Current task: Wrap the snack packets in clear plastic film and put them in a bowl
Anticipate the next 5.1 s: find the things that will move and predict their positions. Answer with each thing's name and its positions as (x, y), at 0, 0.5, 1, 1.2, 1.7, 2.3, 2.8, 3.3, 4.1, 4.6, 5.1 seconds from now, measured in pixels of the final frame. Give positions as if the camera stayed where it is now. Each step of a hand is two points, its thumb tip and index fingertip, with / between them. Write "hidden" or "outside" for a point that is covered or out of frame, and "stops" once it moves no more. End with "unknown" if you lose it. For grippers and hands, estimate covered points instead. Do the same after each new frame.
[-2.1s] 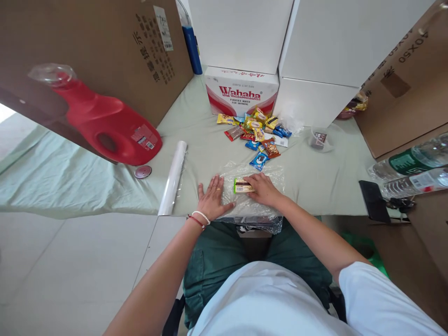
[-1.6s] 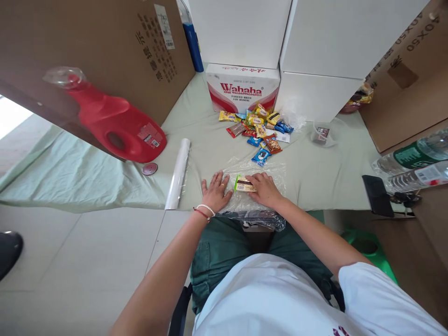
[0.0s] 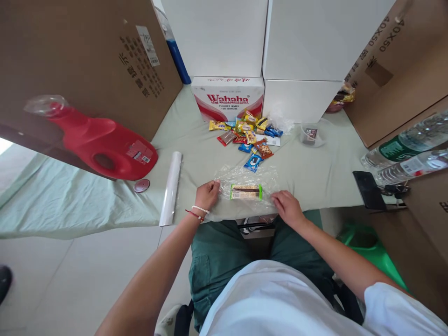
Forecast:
green-edged cracker packet: (246, 192) (246, 192) (246, 192) (248, 192) (246, 195) (238, 186) (245, 190) (239, 188) (250, 185) (270, 159) hidden
left hand: (218, 180)/(218, 193) (219, 181)/(217, 194) (207, 185)/(205, 182) (232, 197)/(239, 187) (236, 194)/(243, 188) (220, 179)/(218, 183) (247, 199)/(251, 192) (246, 203)/(252, 191) (207, 194)/(211, 195) (216, 196)/(218, 195) (216, 197)/(218, 196)
right hand: (273, 197)/(268, 198) (267, 213)/(262, 212) (267, 171)/(262, 169) (246, 174)/(241, 161) (242, 184)/(234, 180) (238, 199)/(230, 191) (263, 190)/(259, 188) (248, 181)/(248, 181) (230, 189)/(232, 186) (279, 153)/(273, 155) unknown

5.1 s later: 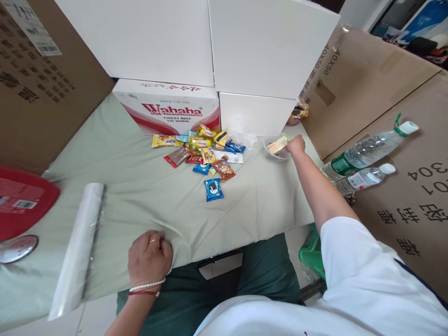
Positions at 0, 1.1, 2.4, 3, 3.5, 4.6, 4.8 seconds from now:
green-edged cracker packet: hidden (271, 144) hidden (280, 147) stops
clear plastic film sheet: hidden hidden (255, 129) (216, 238) (169, 241) (173, 246) (184, 232)
small crumpled film scrap: hidden hidden (263, 154) (314, 166) (306, 157) (250, 143) hidden
left hand: (164, 239)/(166, 237) (162, 239)/(165, 237) (161, 240)/(165, 238) (218, 242)/(216, 241) (167, 248)/(167, 246) (178, 249)/(179, 248) (191, 251)/(192, 248)

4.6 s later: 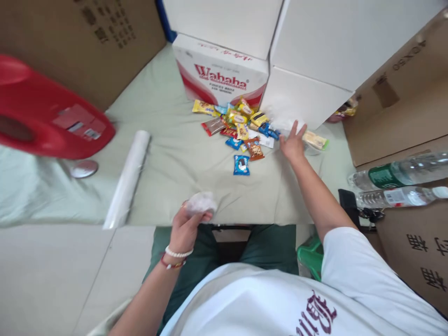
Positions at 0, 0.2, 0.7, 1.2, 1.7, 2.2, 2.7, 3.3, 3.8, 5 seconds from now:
clear plastic film sheet: (201, 203) (213, 195) (217, 193) (236, 210) (242, 210) (249, 212) (249, 202) (242, 207) (251, 226) (264, 198)
left hand: (206, 208)/(205, 208) (217, 212)/(215, 211) (212, 204)/(215, 212) (221, 205)/(213, 205) (230, 210)/(220, 205) (233, 199)/(226, 199) (249, 204)/(238, 200) (231, 206)/(228, 202) (242, 199)/(239, 202) (217, 180)/(207, 172)
right hand: (282, 136)/(296, 122) (270, 172)/(269, 167) (223, 198)/(219, 191) (263, 223)/(256, 223) (249, 211)/(249, 208) (263, 212)/(262, 209) (262, 208)/(258, 210) (257, 219)/(255, 224) (253, 206)/(244, 205) (308, 192)/(311, 186)

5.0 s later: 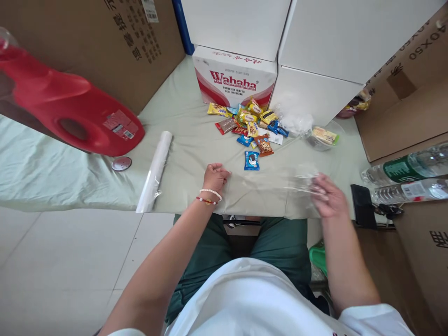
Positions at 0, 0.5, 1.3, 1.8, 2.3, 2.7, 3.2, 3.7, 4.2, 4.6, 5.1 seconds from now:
clear plastic film sheet: (273, 189) (256, 179) (241, 183) (246, 185) (236, 181) (236, 183) (234, 185) (231, 183) stops
left hand: (230, 173)/(220, 165) (216, 170)/(213, 172) (203, 170)/(204, 170) (218, 166)/(218, 168) (225, 190)/(232, 185) (219, 181)/(213, 182) (216, 187)/(227, 174) (223, 199)/(219, 178) (220, 198)/(214, 178) (218, 196)/(211, 175) (217, 194)/(212, 173)
right hand: (316, 181)/(319, 177) (249, 190)/(238, 189) (255, 206)/(234, 196) (253, 207)/(234, 198) (248, 208)/(229, 201) (267, 212)/(252, 211) (253, 185)/(260, 174) (248, 189)/(252, 182) (274, 176)/(273, 172) (270, 226)/(259, 220) (246, 130)/(256, 129)

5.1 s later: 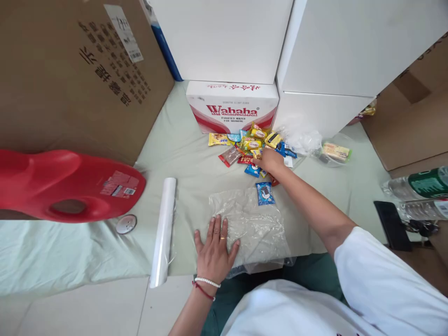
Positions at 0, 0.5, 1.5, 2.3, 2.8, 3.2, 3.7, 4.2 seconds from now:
yellow snack packet: (257, 154) (287, 151) (268, 192) (248, 221) (260, 227) (261, 236) (262, 240) (265, 235)
red-brown snack packet: (274, 177) (274, 177) (269, 210) (257, 219) (258, 221) (259, 222) (265, 220) (269, 229)
right hand: (254, 159)/(262, 155) (283, 156)/(288, 155) (266, 198)/(261, 201) (248, 226)/(252, 214) (262, 234)/(258, 220) (260, 247)/(254, 224) (266, 231)/(262, 212) (276, 238)/(264, 221)

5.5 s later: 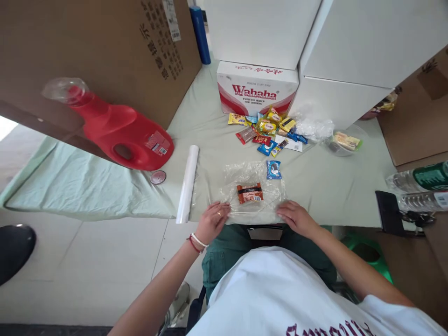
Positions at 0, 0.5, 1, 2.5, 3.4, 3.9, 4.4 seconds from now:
clear plastic film sheet: (252, 193) (251, 187) (251, 188) (258, 191) (249, 185) (291, 190) (345, 133)
yellow snack packet: hidden hidden hidden (245, 187) (247, 185) (290, 190) (346, 133)
left hand: (226, 215)/(233, 212) (222, 186)/(219, 180) (246, 199)/(252, 191) (255, 207)/(260, 190) (250, 191)/(248, 186) (256, 212)/(263, 203) (225, 196)/(225, 193)
right hand: (279, 216)/(272, 214) (265, 170)/(263, 163) (251, 175)/(246, 175) (272, 194)/(272, 190) (251, 180)/(250, 179) (301, 188)/(296, 183) (358, 129)/(352, 130)

